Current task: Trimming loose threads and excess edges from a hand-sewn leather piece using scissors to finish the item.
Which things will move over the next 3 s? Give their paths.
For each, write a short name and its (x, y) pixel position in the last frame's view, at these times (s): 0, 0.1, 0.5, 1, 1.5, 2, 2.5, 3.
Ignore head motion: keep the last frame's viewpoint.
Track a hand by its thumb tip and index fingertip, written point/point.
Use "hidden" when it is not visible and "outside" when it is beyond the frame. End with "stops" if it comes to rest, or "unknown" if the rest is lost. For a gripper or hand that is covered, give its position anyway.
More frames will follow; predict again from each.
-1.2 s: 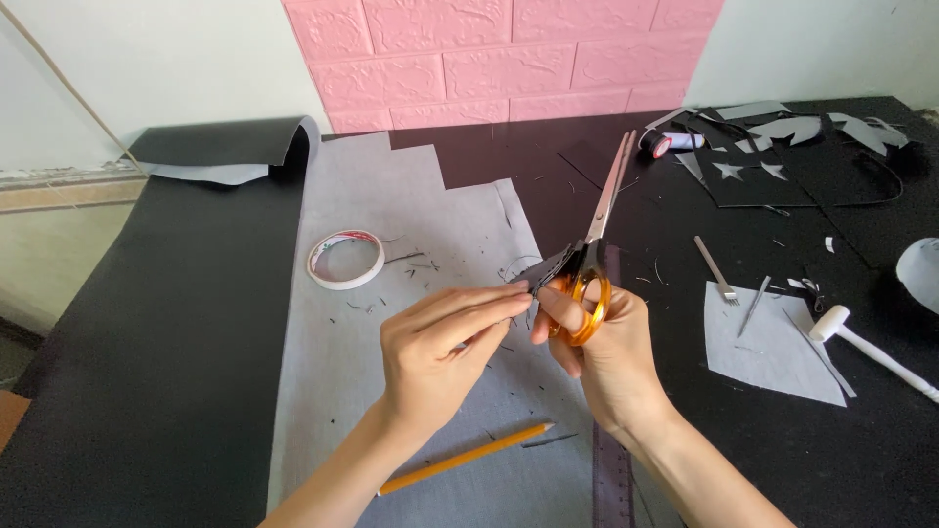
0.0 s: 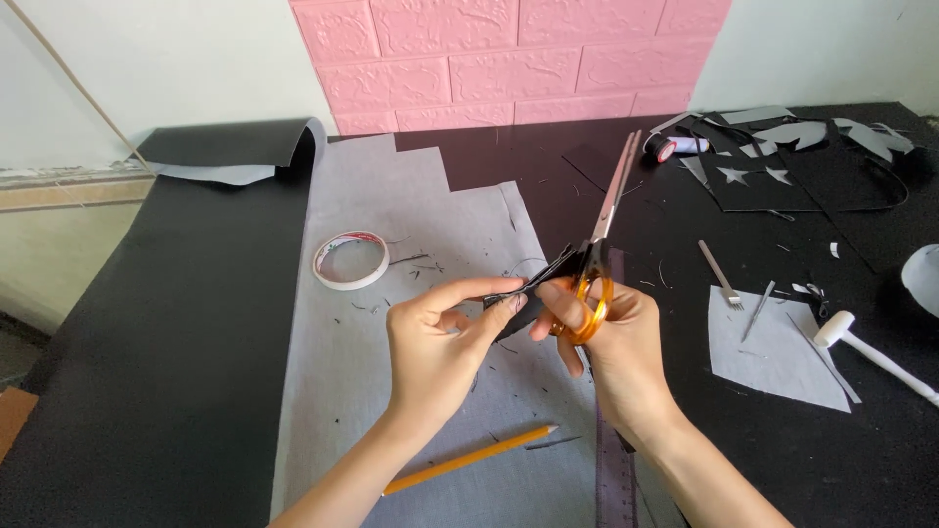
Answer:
left hand: (512, 308)/(513, 288) (514, 307)/(518, 287) (508, 310)/(526, 295) (505, 308)/(516, 288) (505, 300)/(514, 282) (504, 302)/(518, 286) (500, 293)/(512, 280) (507, 302)/(523, 300)
right hand: (542, 288)/(541, 297) (539, 290)/(538, 299) (551, 290)/(549, 303) (534, 303)/(540, 309) (539, 291)/(540, 301) (537, 302)/(541, 307) (541, 292)/(540, 301) (548, 290)/(550, 319)

